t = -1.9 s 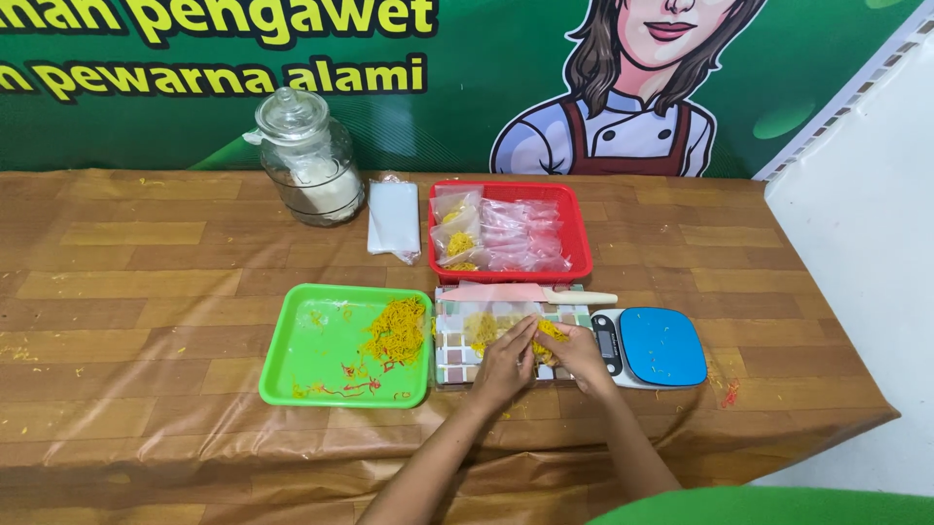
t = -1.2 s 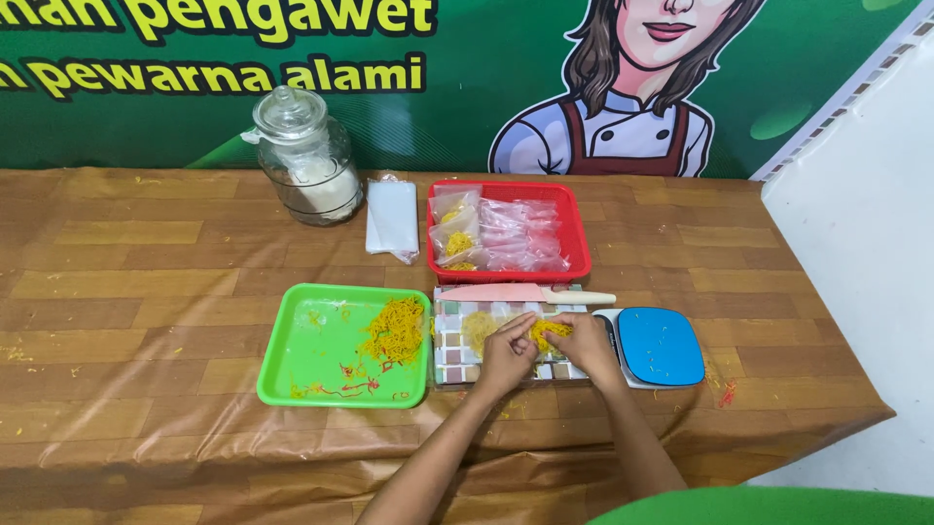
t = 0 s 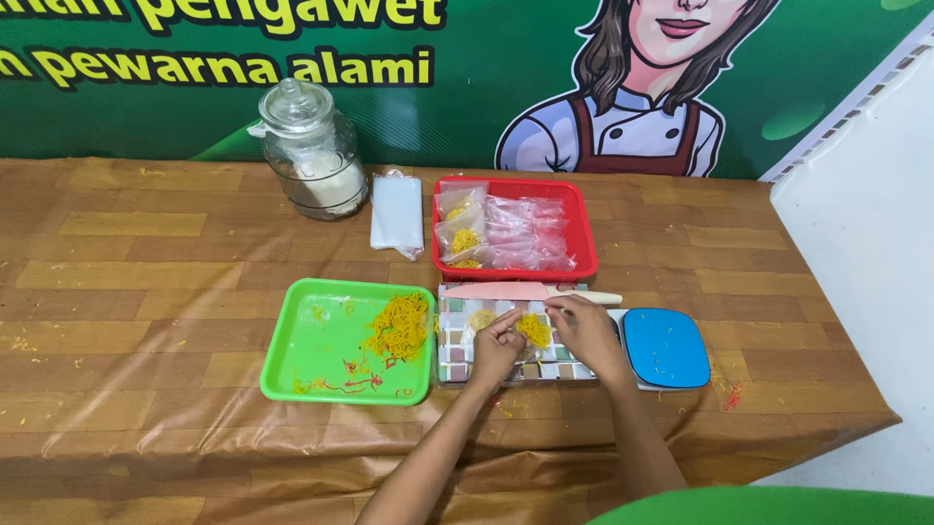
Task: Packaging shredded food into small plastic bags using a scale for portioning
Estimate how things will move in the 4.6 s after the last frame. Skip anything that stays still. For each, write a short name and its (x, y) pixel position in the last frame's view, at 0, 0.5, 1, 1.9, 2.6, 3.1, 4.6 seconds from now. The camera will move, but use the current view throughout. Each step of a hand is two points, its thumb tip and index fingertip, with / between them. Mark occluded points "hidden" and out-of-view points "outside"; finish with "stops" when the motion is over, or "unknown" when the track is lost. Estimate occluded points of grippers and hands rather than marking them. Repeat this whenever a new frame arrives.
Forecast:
small clear plastic bag: (502, 322) (505, 326) (505, 324) (537, 327) (540, 328) (544, 348) (539, 338)
small portion of yellow shredded food: (534, 331) (533, 331) (532, 330) (534, 327) (538, 331) (543, 351) (520, 358)
left hand: (523, 339)/(521, 312) (521, 337)/(519, 312) (519, 340)/(518, 311) (523, 332)/(523, 304) (532, 331)/(525, 299) (514, 316)/(515, 296) (519, 315)/(521, 316)
right hand: (549, 314)/(546, 302) (538, 361)/(543, 356) (543, 327)/(540, 318) (563, 328)/(561, 330) (542, 346)/(545, 339) (570, 323)/(569, 322) (575, 351)/(575, 340)

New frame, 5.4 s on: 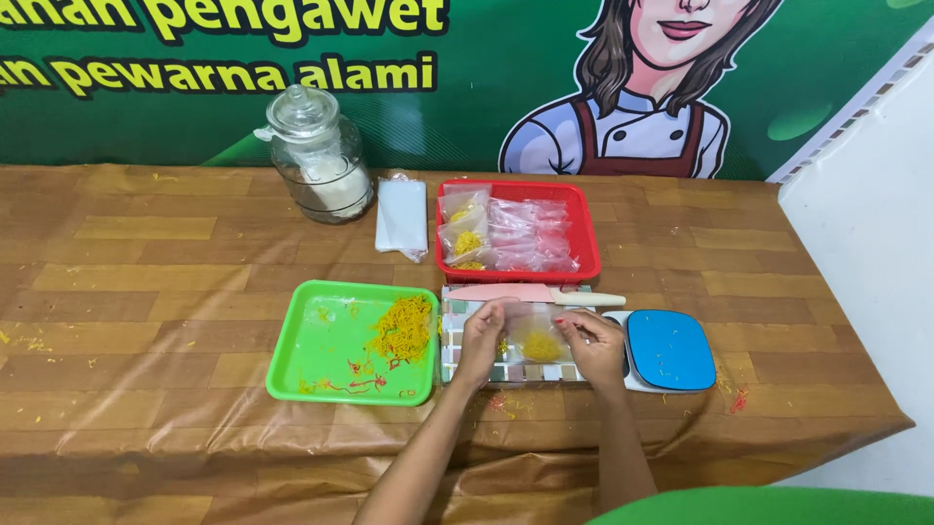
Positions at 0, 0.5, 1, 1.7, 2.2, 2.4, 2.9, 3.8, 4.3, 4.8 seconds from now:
small clear plastic bag: (536, 334) (555, 344) (547, 343) (528, 338) (518, 344) (516, 348) (527, 361) (521, 343) stops
small portion of yellow shredded food: (541, 347) (552, 354) (548, 356) (518, 355) stops
left hand: (501, 313)/(516, 306) (526, 363)/(531, 342) (526, 330)/(532, 322) (513, 327)/(524, 323) (507, 322)/(514, 317) (535, 329)/(529, 300) (550, 330)/(552, 330) (494, 334)/(497, 323) (493, 327)/(497, 324) (494, 357)/(496, 340)
right hand: (562, 321)/(561, 317) (595, 312)/(588, 311) (564, 321)/(561, 317) (585, 321)/(577, 315) (544, 343)/(544, 339) (539, 344)/(541, 339) (541, 356)/(546, 351) (553, 341)/(551, 343) (554, 339)/(550, 338) (554, 345)/(551, 334)

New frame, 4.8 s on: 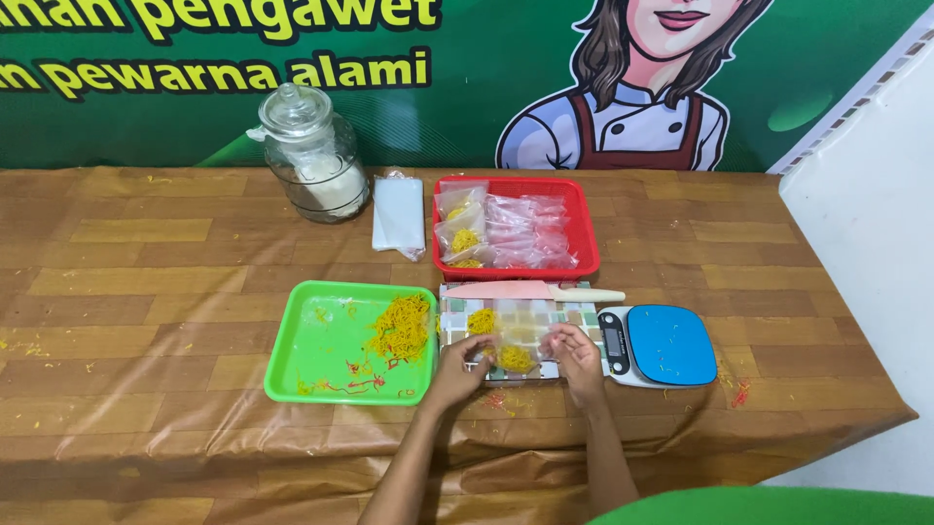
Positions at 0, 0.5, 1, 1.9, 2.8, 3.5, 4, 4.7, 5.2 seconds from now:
left hand: (493, 355)/(495, 337) (490, 357)/(497, 345) (500, 352)/(502, 337) (498, 331)/(501, 316) (495, 348)/(503, 331) (501, 329)/(501, 331) (494, 325)/(499, 316) (495, 326)/(499, 328) (487, 327)/(491, 326)
right hand: (554, 342)/(551, 330) (563, 328)/(556, 329) (564, 325)/(559, 325) (550, 352)/(546, 341) (542, 360)/(540, 343) (552, 344)/(550, 342) (557, 336)/(556, 334) (563, 346)/(562, 341) (541, 361)/(552, 343)

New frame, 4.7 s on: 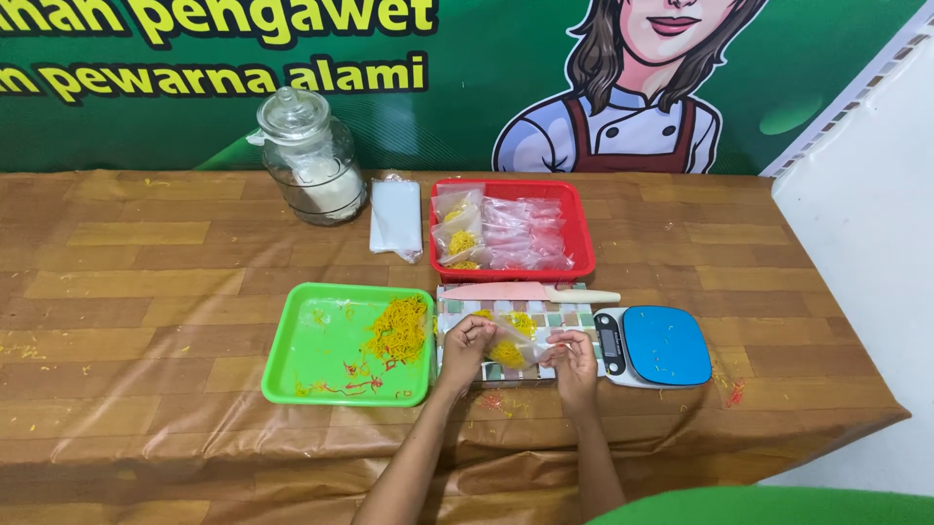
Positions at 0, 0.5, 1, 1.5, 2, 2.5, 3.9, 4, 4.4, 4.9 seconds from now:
small clear plastic bag: (512, 346) (509, 355) (504, 349) (503, 355) (502, 357) (510, 357) (517, 204) (518, 203) (510, 209) (507, 213)
small portion of yellow shredded food: (505, 353) (500, 361) (498, 362) (497, 365) (496, 365) (508, 360) (516, 209) (516, 208) (508, 212) (505, 216)
left hand: (491, 328)/(495, 330) (484, 328)/(487, 328) (482, 335)/(484, 330) (481, 346)/(487, 340) (482, 349)/(485, 336) (488, 336)/(490, 334) (494, 194)/(499, 202) (494, 192)/(499, 200) (489, 199)/(489, 203) (487, 204)/(485, 200)
right hand: (559, 347)/(557, 342) (537, 363)/(548, 344) (533, 362)/(533, 345) (533, 362)/(528, 350) (529, 363)/(526, 346) (539, 347)/(539, 346) (563, 337)/(559, 321) stops

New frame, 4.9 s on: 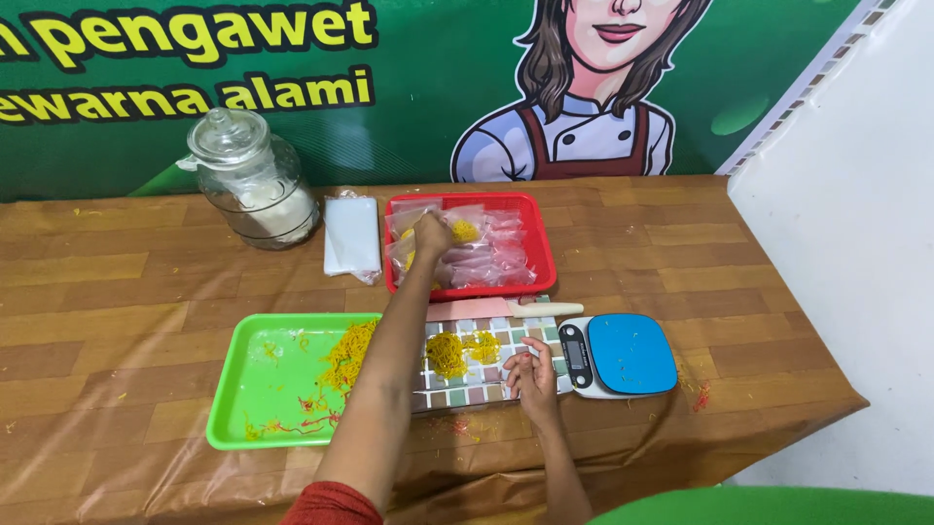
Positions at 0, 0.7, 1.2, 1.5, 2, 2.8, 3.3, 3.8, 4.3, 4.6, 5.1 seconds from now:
clump of yellow shredded food: (445, 354) (445, 354) (446, 353) (454, 341) (458, 357) (462, 356) (463, 355) (469, 354) (464, 356) (461, 351) (445, 348)
left hand: (442, 219)/(441, 215) (465, 288)/(462, 288) (446, 359)/(431, 340) (459, 347)/(453, 330) (455, 344)/(456, 340) (451, 339)/(456, 339) (460, 350)/(462, 338) (456, 343)/(455, 340) (422, 337)/(431, 323) (396, 340)/(410, 327) (402, 337)/(413, 329)
right hand: (525, 357)/(520, 342) (513, 356)/(511, 340) (508, 357)/(504, 345) (501, 358)/(501, 344) (464, 349)/(466, 335) (465, 359)/(477, 329) (479, 342)/(476, 339) (482, 342)/(485, 336) (475, 378)/(495, 321) (457, 374)/(478, 325) (435, 351)/(450, 326)

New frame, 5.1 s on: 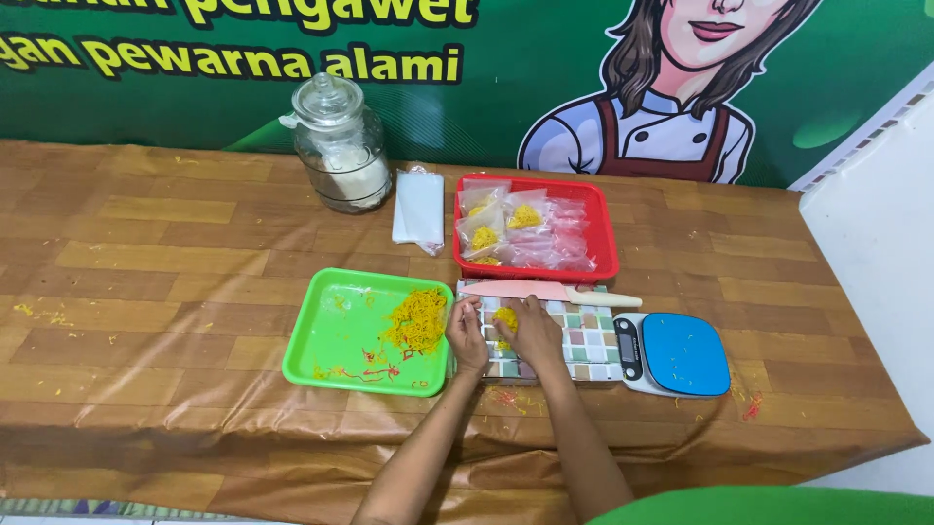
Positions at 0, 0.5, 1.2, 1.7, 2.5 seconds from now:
clump of yellow shredded food: (506, 322) (515, 327) (563, 311) (660, 310) (697, 338)
right hand: (495, 324)/(511, 303) (505, 345)/(520, 313) (558, 319)/(560, 312) (655, 314)/(658, 306) (692, 337)/(698, 333)

